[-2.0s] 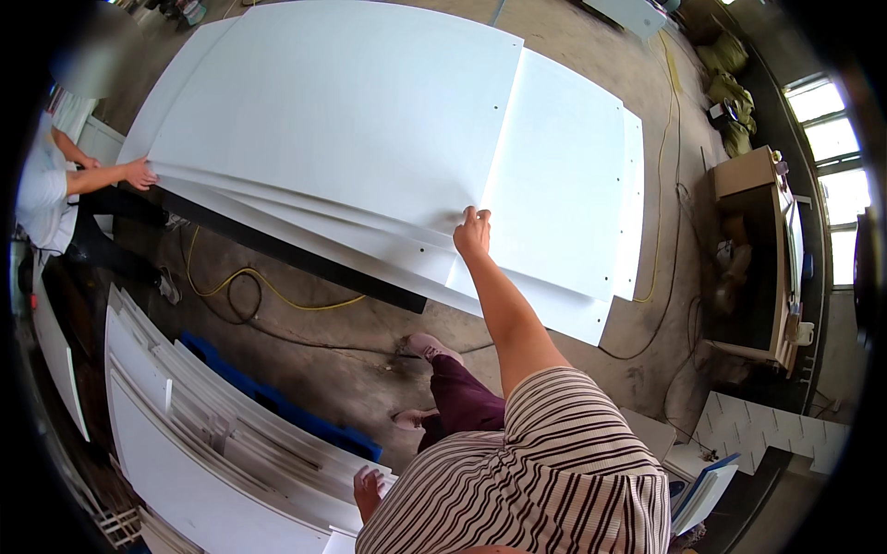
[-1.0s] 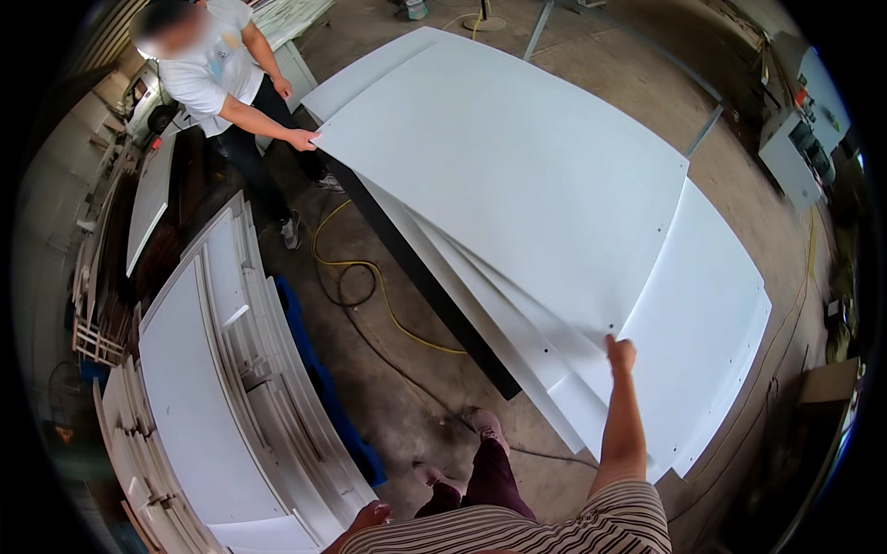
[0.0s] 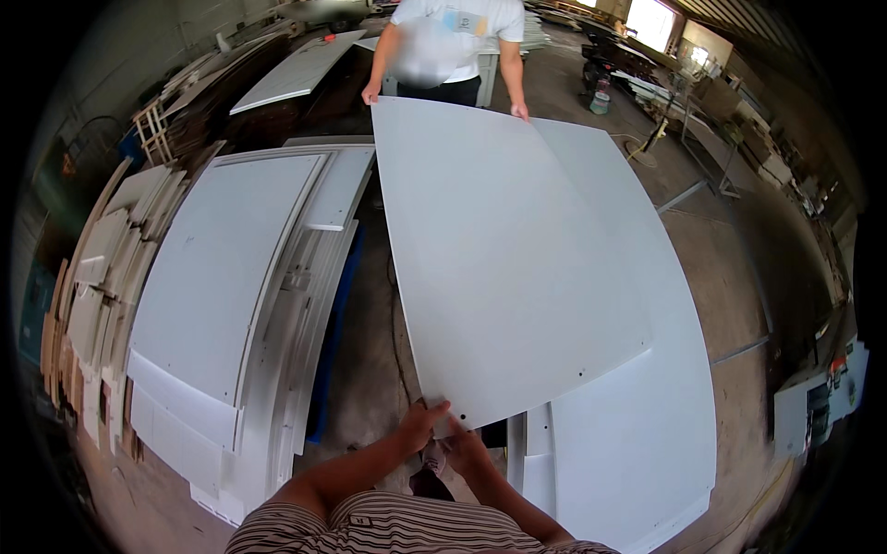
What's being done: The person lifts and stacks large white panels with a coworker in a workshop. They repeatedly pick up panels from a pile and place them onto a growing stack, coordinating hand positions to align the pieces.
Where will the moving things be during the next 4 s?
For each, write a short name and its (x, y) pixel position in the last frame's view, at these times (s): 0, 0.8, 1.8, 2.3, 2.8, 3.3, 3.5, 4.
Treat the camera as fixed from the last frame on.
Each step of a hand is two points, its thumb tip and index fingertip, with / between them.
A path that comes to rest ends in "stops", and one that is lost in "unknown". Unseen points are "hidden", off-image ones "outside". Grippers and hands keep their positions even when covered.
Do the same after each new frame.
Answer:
wide white panel with drilled holes: (492, 242) (295, 271) (175, 301) (183, 281) (233, 311) stops
long white panel with drilled holes: (640, 409) (640, 409) (640, 409) (640, 409) (640, 409) (626, 410) (619, 403) (612, 417)
left hand: (444, 404)/(449, 403) (247, 439)/(248, 441) (217, 406)/(229, 416) (206, 409)/(214, 410) (248, 472)/(248, 469) outside outside/(299, 550) outside
right hand: (461, 421)/(454, 415) (445, 434)/(430, 435) (312, 420)/(319, 425) (407, 479)/(414, 487) (395, 516)/(401, 516) outside (564, 548)/(558, 549) outside

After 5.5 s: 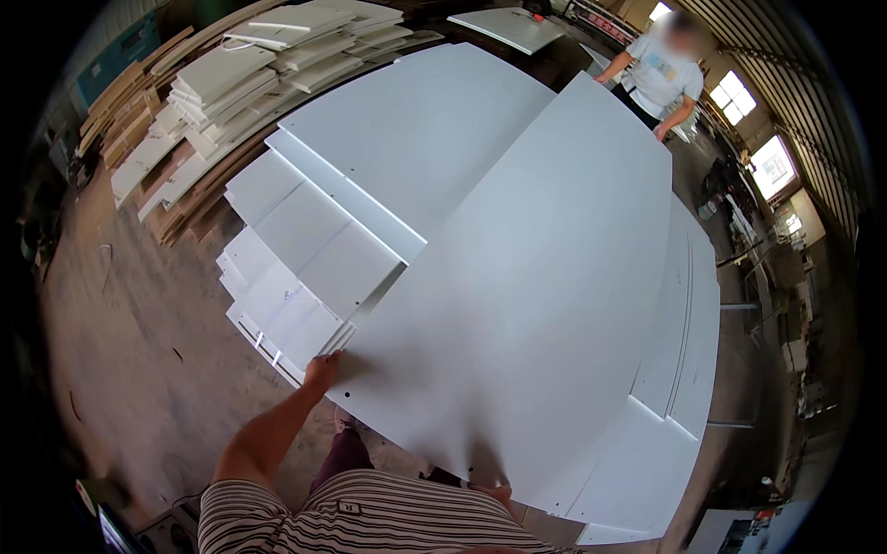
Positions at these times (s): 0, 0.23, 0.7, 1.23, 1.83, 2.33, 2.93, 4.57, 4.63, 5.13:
long white panel with drilled holes: (543, 274) (463, 232) (355, 192) (406, 181) (446, 184) (446, 168) (456, 127) stops
narrow white grooved panel: (660, 312) (660, 312) (660, 312) (660, 312) (660, 312) (660, 312) (660, 312) (651, 303) (652, 291) (647, 257)
left hand: (338, 352)/(335, 365) (262, 278)/(263, 294) (265, 313)/(265, 321) (287, 314)/(300, 322) (313, 357)/(323, 360) (313, 365)/(312, 357) (434, 410)/(430, 409) (619, 369)/(607, 373) (623, 364)/(611, 369) (592, 315)/(579, 323)
right hand: (503, 476)/(486, 472) (417, 428)/(407, 423) (329, 364)/(321, 369) (456, 436)/(449, 439) (505, 514)/(502, 515) (513, 480)/(508, 485) (510, 489)/(505, 493) (652, 388)/(658, 389) (653, 384)/(654, 388) (645, 353)/(633, 352)

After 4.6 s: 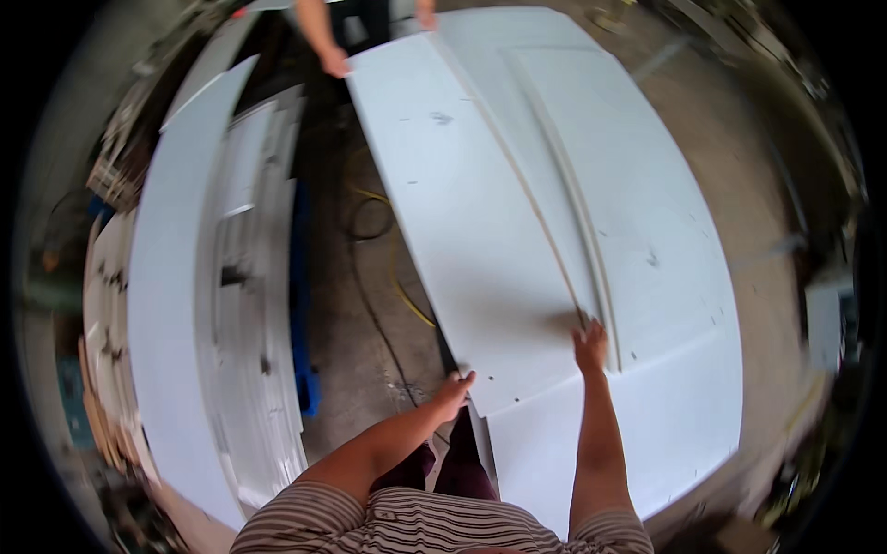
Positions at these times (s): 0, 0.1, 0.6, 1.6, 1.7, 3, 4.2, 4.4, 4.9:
narrow white grooved panel: (471, 222) (458, 206) (372, 217) (171, 214) (175, 292) stops
narrow white grooved panel: (635, 194) (635, 194) (635, 194) (635, 194) (635, 194) (576, 217) (428, 277) (405, 277) (405, 257)
left hand: (472, 373)/(469, 377) (466, 369)/(467, 372) (331, 391)/(342, 393) (187, 387)/(189, 386) (246, 402)/(248, 400) (432, 278)/(428, 294) (302, 389)/(307, 388) (296, 404)/(303, 401) (295, 397)/(307, 401)
right hand: (574, 332)/(591, 321) (571, 326)/(584, 321) (468, 356)/(460, 354) (339, 390)/(341, 389) (466, 353)/(471, 348) (584, 350)/(605, 341) (513, 432)/(501, 426) (512, 423)/(502, 420) (526, 398)/(523, 402)

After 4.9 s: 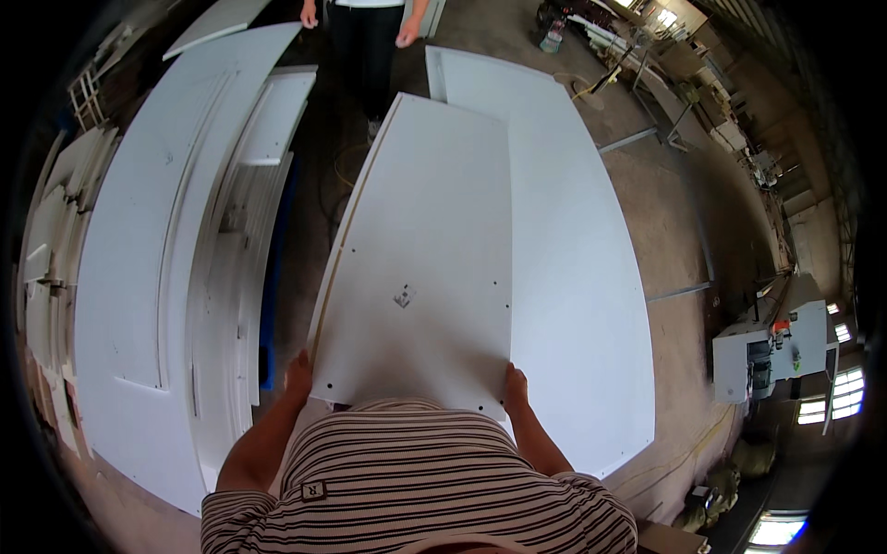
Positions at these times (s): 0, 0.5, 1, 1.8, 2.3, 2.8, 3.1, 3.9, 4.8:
narrow white grooved panel: (430, 242) (436, 241) (403, 230) (242, 221) (199, 233) (183, 219) (173, 213) (176, 213) (160, 212)
long white panel with drilled holes: (571, 256) (571, 256) (571, 256) (571, 256) (571, 256) (571, 256) (571, 256) (571, 256) (593, 395)
left hand: (303, 352)/(306, 359) (314, 350)/(316, 360) (304, 354)/(306, 364) (179, 361)/(172, 359) (223, 392)/(207, 378) (204, 382)/(183, 362) (197, 367)/(178, 344) (194, 361)/(177, 332) (338, 460)/(336, 452)
right hand: (510, 364)/(502, 371) (519, 348)/(507, 354) (508, 340)/(495, 343) (316, 315)/(315, 322) (247, 349)/(250, 356) (211, 302)/(219, 320) (201, 283)/(210, 299) (326, 379)/(337, 378) (488, 499)/(489, 504)

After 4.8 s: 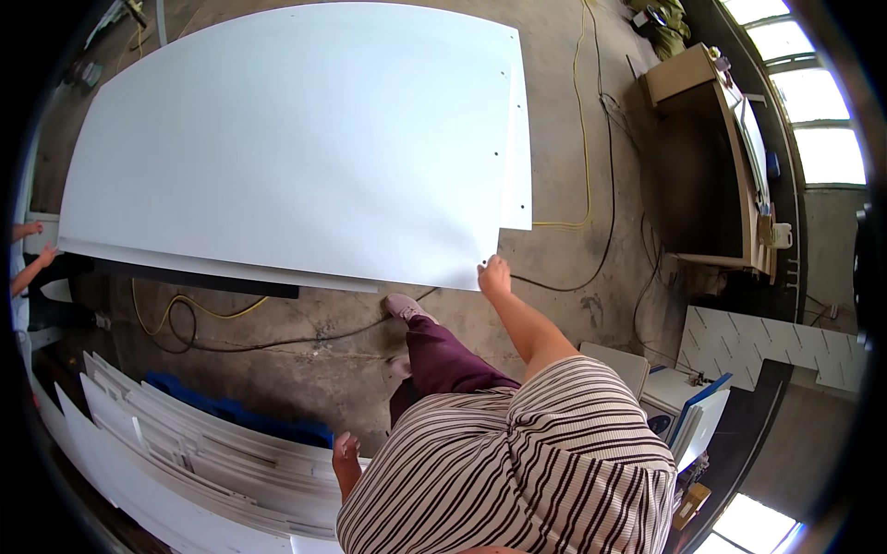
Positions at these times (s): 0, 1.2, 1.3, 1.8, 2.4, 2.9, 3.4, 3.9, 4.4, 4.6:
long white panel with drilled holes: (298, 141) (255, 234) (247, 251) (222, 364) (245, 498) outside (277, 540) (269, 551) stops
long white panel with drilled holes: (518, 159) (518, 159) (518, 159) (518, 159) (518, 159) (518, 159) (518, 159) (518, 159) (336, 131) (329, 141)
left hand: (353, 443)/(351, 436) (491, 356)/(477, 345) (464, 372)/(464, 365) (444, 462)/(445, 453) outside/(427, 548) outside (419, 553)/(417, 541) (416, 541)/(416, 532) (440, 473)/(443, 468) (440, 460)/(443, 457)
right hand: (479, 266)/(488, 266) (491, 338)/(480, 348) (484, 321)/(473, 328) (446, 253)/(439, 266) (430, 456)/(430, 454) outside (442, 485)/(443, 478) (503, 376)/(509, 373) (524, 212)/(524, 217) (518, 221)/(517, 227)

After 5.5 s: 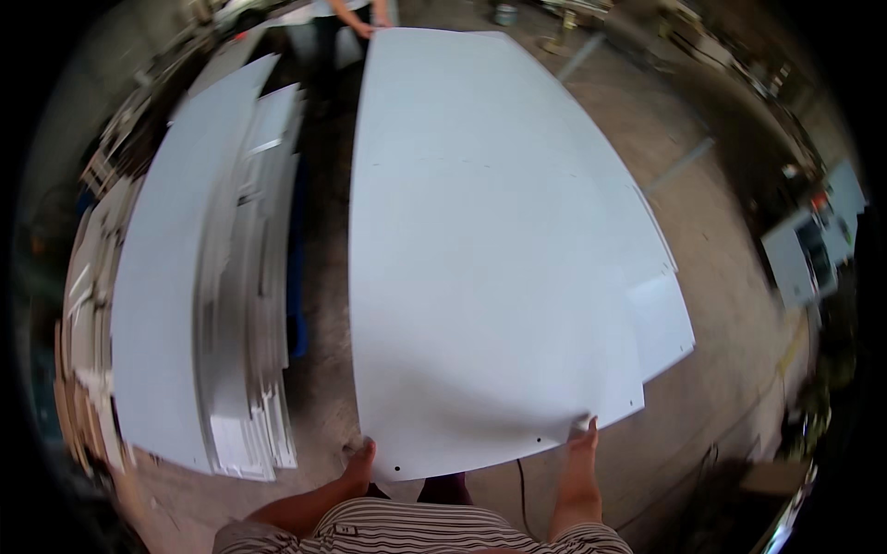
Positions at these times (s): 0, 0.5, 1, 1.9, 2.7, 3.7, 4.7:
long white panel with drilled holes: (478, 235) (328, 261) (212, 286) (154, 319) (139, 303) (140, 294) (169, 218)
left hand: (370, 443)/(380, 446) (274, 459)/(286, 461) (198, 436)/(212, 443) (172, 449)/(190, 451) (177, 442)/(167, 447) (202, 440)/(189, 439) (256, 402)/(258, 400)
right hand: (592, 419)/(580, 414) (530, 432)/(512, 430) (406, 468)/(408, 457) (244, 410)/(268, 400) (265, 424)/(277, 423) (341, 435)/(353, 429) (422, 397)/(432, 401)

